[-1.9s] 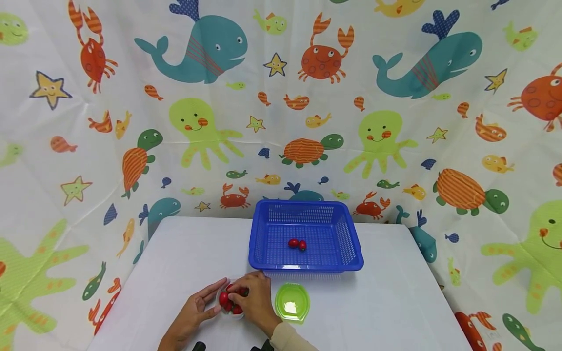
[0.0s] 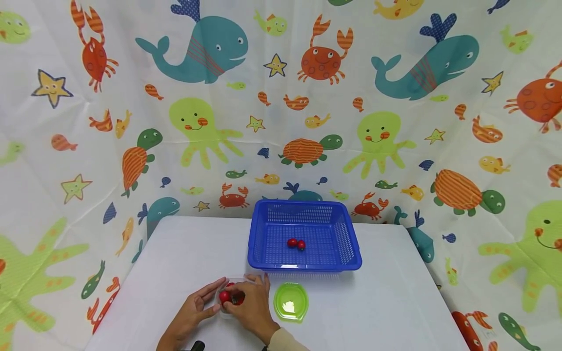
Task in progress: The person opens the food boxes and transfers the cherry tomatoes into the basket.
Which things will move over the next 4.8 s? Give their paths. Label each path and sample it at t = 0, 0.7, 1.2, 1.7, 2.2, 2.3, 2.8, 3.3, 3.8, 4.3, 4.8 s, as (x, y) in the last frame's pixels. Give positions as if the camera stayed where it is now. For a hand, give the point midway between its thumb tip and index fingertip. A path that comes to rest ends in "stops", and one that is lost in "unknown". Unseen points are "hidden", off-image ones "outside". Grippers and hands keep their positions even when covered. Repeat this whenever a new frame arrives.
red cherry tomato: (225, 296) (231, 290) (236, 280) (243, 268) (264, 243) (268, 238) (281, 227) (290, 222) (294, 222) (295, 227) (297, 233)
right hand: (219, 298) (225, 291) (231, 283) (239, 269) (258, 245) (263, 240) (277, 228) (286, 223) (290, 225) (292, 230) (295, 235)

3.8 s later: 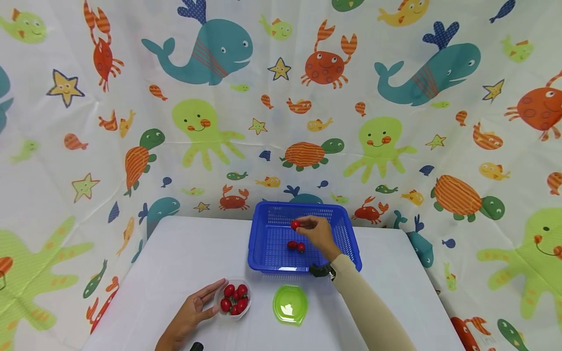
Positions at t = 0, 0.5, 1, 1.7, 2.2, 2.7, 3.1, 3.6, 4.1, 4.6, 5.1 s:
red cherry tomato: (295, 224) (296, 230) (297, 235) (299, 238) (301, 237) (305, 236) stops
right hand: (291, 227) (293, 232) (295, 237) (297, 237) (291, 222) (271, 239) (253, 263) (239, 277) (232, 286) (226, 288) (221, 289)

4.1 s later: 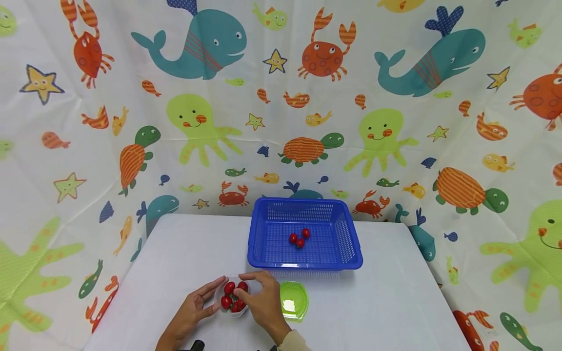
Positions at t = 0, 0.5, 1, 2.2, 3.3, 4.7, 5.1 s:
red cherry tomato: (229, 288) (229, 288) (229, 288) (229, 291) (237, 277) (274, 241) (287, 233)
right hand: (231, 285) (225, 287) (221, 288) (222, 293) (230, 279) (268, 241) (282, 233)

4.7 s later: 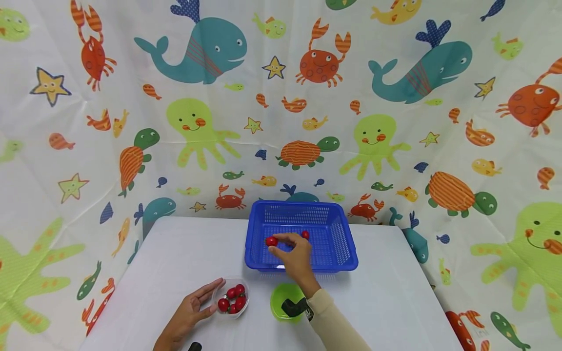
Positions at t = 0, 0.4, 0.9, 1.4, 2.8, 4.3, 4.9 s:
red cherry tomato: (271, 242) (285, 234) (293, 228) (297, 225) (299, 234) stops
right hand: (266, 242) (279, 234) (288, 229) (293, 226) (296, 236) (292, 216) (277, 232)

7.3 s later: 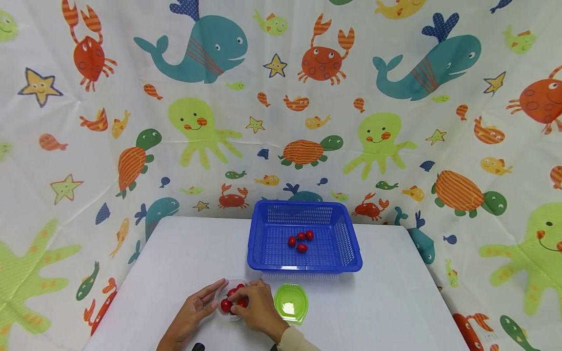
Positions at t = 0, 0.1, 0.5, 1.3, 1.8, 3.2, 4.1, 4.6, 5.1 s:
red cherry tomato: (241, 288) (241, 288) (241, 289) (240, 291) (240, 292) (242, 291) (250, 270) (262, 257) (277, 244)
right hand: (224, 307) (224, 306) (227, 299) (231, 305) (230, 306) (232, 292) (244, 270) (257, 257) (272, 246)

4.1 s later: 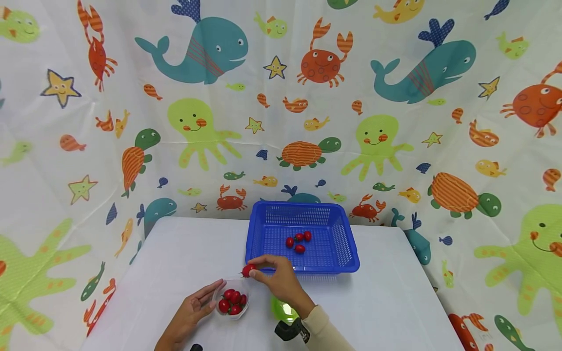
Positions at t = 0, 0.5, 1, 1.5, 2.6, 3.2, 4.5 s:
red cherry tomato: (249, 270) (261, 257) (275, 244) (289, 236) (300, 225) (301, 227) (301, 235)
right hand: (243, 270) (256, 257) (270, 246) (286, 237) (296, 228) (299, 229) (299, 237)

